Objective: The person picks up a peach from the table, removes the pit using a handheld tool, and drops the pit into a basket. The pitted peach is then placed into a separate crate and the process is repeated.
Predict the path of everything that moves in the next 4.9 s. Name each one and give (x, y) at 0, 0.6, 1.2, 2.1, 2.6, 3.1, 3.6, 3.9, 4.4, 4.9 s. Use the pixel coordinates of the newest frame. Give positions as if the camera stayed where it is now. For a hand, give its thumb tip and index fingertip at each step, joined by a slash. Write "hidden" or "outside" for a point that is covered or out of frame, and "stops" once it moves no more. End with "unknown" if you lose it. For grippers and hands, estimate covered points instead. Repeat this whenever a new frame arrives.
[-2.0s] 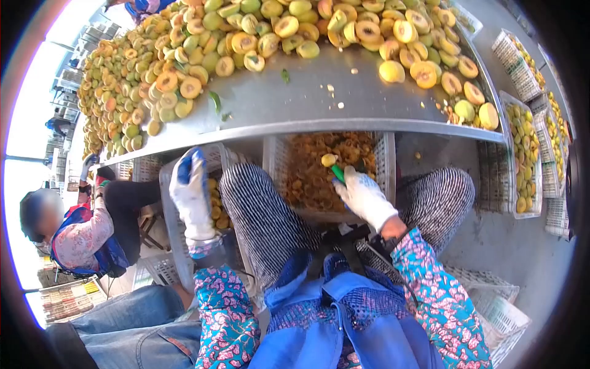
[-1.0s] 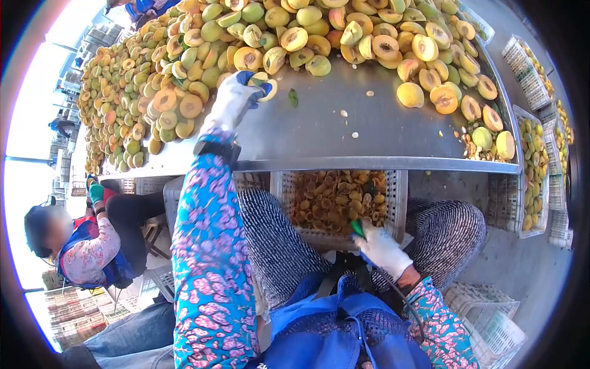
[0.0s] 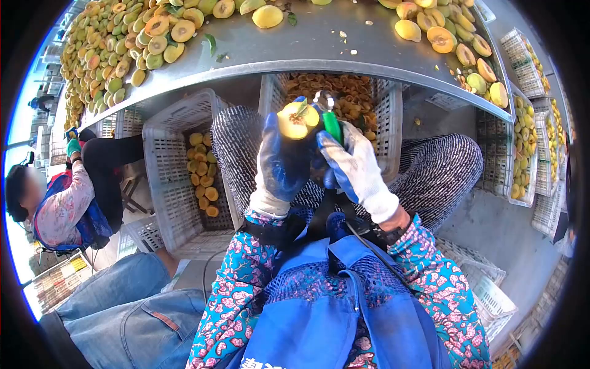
green-handled pitting tool: (330, 122) (313, 150) (310, 167) (305, 170) (302, 169) (303, 176) (307, 171) (345, 150) (345, 146) (345, 144)
yellow peach half: (297, 121) (294, 134) (301, 150) (294, 157) (291, 155) (293, 166) (298, 156) (276, 126) hidden hidden
peach pit with yellow flesh: (297, 118) (296, 131) (298, 150) (293, 156) (290, 153) (302, 147) (318, 139) (330, 132) hidden hidden
left hand: (266, 117)/(301, 104) (266, 118)/(303, 108) (284, 119)/(308, 136) (291, 118)/(308, 138) (278, 112)/(304, 134) (306, 119)/(317, 149) (294, 109)/(316, 128) (243, 93)/(277, 95) (178, 92)/(165, 90) (272, 3)/(252, 3)
right hand: (323, 141)/(324, 132) (315, 171)/(323, 157) (311, 188)/(315, 185) (303, 186)/(307, 188) (300, 186)/(303, 189) (312, 187)/(305, 204) (318, 173)/(308, 189) (358, 159)/(343, 179) (345, 157)/(354, 152) (344, 155)/(352, 152)

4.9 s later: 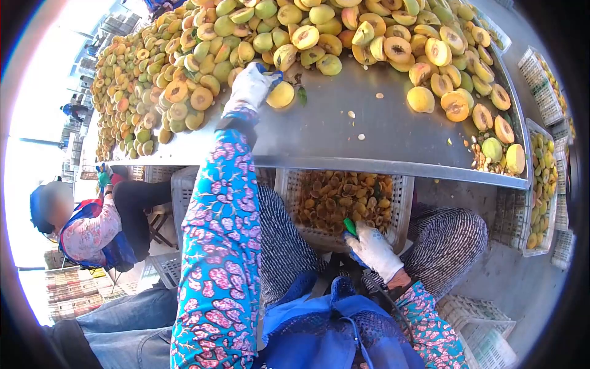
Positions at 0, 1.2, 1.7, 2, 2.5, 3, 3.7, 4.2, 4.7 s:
green-handled pitting tool: (350, 226) (304, 217) (305, 245) (302, 245) (305, 255) (300, 262) (300, 256) (299, 261) (303, 267)
yellow-green peach half: (268, 70) (292, 220) (282, 229) (285, 235) (295, 238) (293, 244) (294, 236) (297, 243) (301, 249)
left hand: (281, 77)/(262, 75) (266, 206)/(292, 200) (254, 216)/(284, 205) (259, 218)/(284, 211) (283, 214)/(297, 218) (284, 216)/(302, 228) (276, 207)/(303, 213) (297, 210)/(313, 226) (315, 221)/(321, 240)
right hand: (347, 238)/(357, 232) (300, 235)/(308, 226) (304, 260)/(316, 248) (303, 262)/(311, 248) (303, 271)/(312, 265) (297, 279)/(300, 278) (298, 270)/(299, 270) (301, 270)/(294, 280) (311, 274)/(298, 286)

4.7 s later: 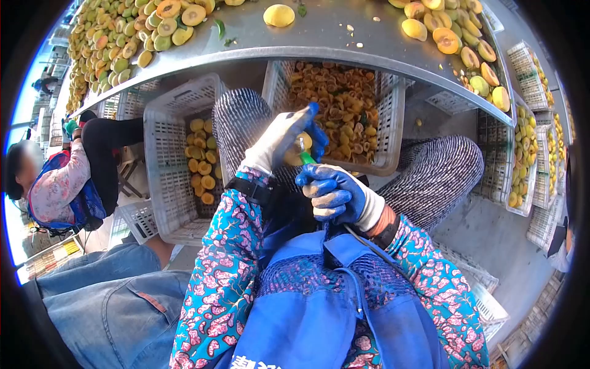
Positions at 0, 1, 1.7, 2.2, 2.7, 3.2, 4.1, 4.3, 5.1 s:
green-handled pitting tool: (306, 158) (344, 138) (345, 98) (301, 121) (305, 148) (303, 151) (308, 136) (343, 117) (349, 155)
golden peach half: (278, 16) (278, 16) (260, 61) (281, 105) (292, 127) (297, 137) (298, 114) (301, 109) hidden
brown peach pit: hidden hidden (263, 58) (284, 101) (290, 128) (292, 137) (296, 122) (335, 96) hidden
left hand: (318, 108)/(320, 137) (237, 28)/(218, 19) (228, 44)/(266, 37) (249, 88)/(285, 78) (275, 95)/(300, 105) (298, 98)/(312, 117) (280, 81)/(304, 90) (280, 73)/(300, 77) (155, 24)/(145, 32)
right hand: (314, 169)/(301, 181) (341, 147)/(353, 147) (339, 114)/(347, 116) (297, 138)/(312, 126) (304, 168)/(311, 158) (302, 165)/(301, 172) (320, 144)/(310, 155) (353, 130)/(335, 141) (346, 162)/(355, 162)

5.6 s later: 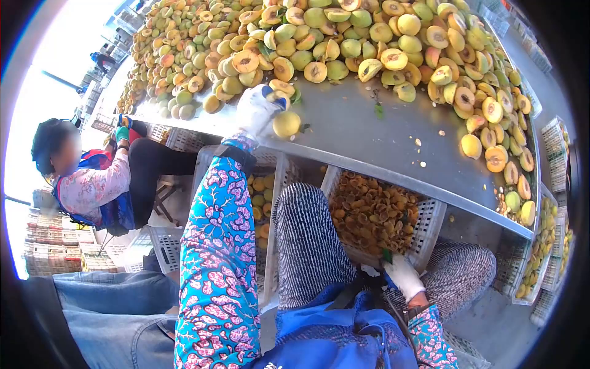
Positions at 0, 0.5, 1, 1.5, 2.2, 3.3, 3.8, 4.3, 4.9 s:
green-handled pitting tool: (387, 256) (384, 254) (369, 254) (358, 253) (353, 267) (355, 260) (353, 268) (353, 266) (393, 261)
small pale peach half: (274, 97) (301, 174) (352, 233) (352, 241) (347, 247) (349, 244) (348, 251) (349, 249) (354, 230)
orange-yellow peach half: (282, 88) (280, 106) stops
pale peach pit: hidden hidden (357, 233) (351, 240) (347, 246) (349, 242) hidden hidden (390, 242)
left hand: (282, 102)/(272, 94) (279, 154)/(301, 147) (332, 206)/(359, 200) (337, 213)/(362, 209) (357, 214)/(365, 234) (353, 205)/(368, 222) (371, 220)/(371, 240) (363, 217)/(369, 227) (348, 198)/(361, 199)
right hand: (383, 262)/(387, 260) (379, 263)/(385, 259) (364, 270)/(375, 255) (355, 269)/(365, 258) (347, 280)/(347, 281) (350, 273)/(345, 275) (350, 278)/(343, 283) (352, 275)/(342, 284) (398, 269)/(384, 284)

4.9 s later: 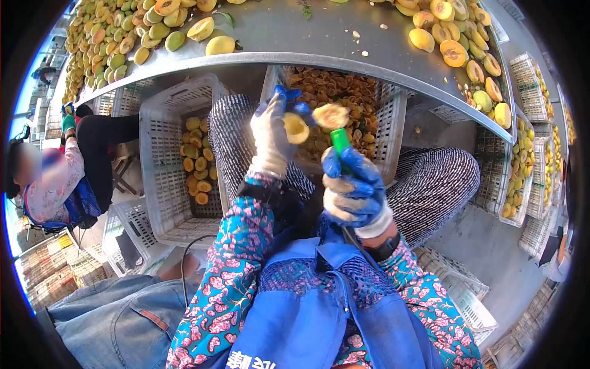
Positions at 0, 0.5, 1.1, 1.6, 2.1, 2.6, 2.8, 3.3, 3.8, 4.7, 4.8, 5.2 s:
green-handled pitting tool: (340, 140) (352, 150) (350, 152) (315, 132) (318, 123) (349, 120) (313, 146) (303, 156) (301, 161) (296, 165) stops
large yellow peach half: (220, 46) (220, 46) (218, 26) (275, 109) (292, 136) (289, 128) (294, 127) (289, 139) (292, 142) (288, 144) (292, 149) (292, 148)
brown peach pit: hidden hidden hidden (278, 109) (293, 137) (289, 127) (298, 125) (288, 138) (290, 142) (285, 146) stops
left hand: (279, 92)/(296, 93) (168, 108)/(158, 106) (223, 24)/(219, 17) (240, 107)/(279, 92) (268, 109)/(295, 105) (275, 117)/(285, 106) (302, 128)/(289, 106) (267, 109)/(293, 113) (276, 110)/(294, 113) (272, 104)/(301, 118) (282, 110)/(304, 127) (285, 112)/(303, 124)
right hand: (352, 153)/(334, 169) (353, 160)/(357, 160) (346, 162)/(357, 154) (311, 151)/(320, 143) (310, 142)/(322, 132) (342, 135)/(353, 132) (312, 163)/(320, 149) (303, 178)/(312, 163) (293, 177)/(299, 182) (291, 184)/(291, 185) (294, 189)/(297, 192) (290, 185)/(291, 190)

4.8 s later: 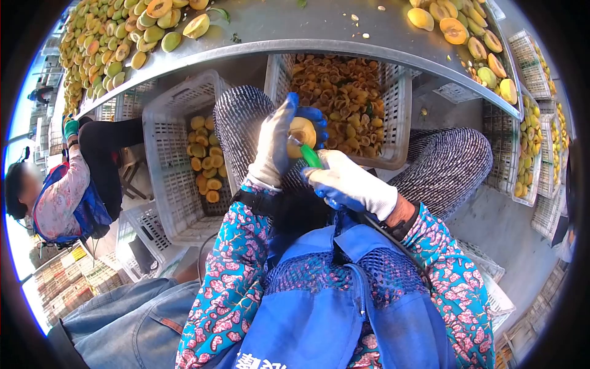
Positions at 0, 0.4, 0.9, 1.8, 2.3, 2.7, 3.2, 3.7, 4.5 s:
green-handled pitting tool: (309, 155) (306, 155) (314, 156) (360, 115) (358, 141) (361, 152) (352, 120) (310, 118) (302, 137)
large yellow peach half: (301, 137) (300, 135) (306, 143) (296, 111) hidden hidden hidden hidden hidden
orange-yellow peach half: (196, 26) (196, 26) (196, 26) (196, 26) (196, 26) (207, 19) (204, 49) (280, 98) (289, 119)
brown peach pit: (296, 138) (296, 136) (312, 123) (352, 92) hidden hidden hidden hidden hidden
left hand: (287, 97)/(311, 113) (291, 99)/(310, 110) (312, 111)/(317, 124) (265, 75)/(290, 77) (166, 78)/(156, 76) (218, 23)/(199, 20) (181, 43)/(219, 30) (250, 83)/(283, 75) (259, 93)/(291, 95)
right hand: (306, 176)/(310, 180) (302, 173)/(303, 178) (321, 170)/(312, 183) (372, 134)/(346, 142) (359, 152)/(367, 149) (360, 162)/(367, 158) (347, 132)/(355, 131) (311, 138)/(323, 121) (310, 158)/(315, 143)

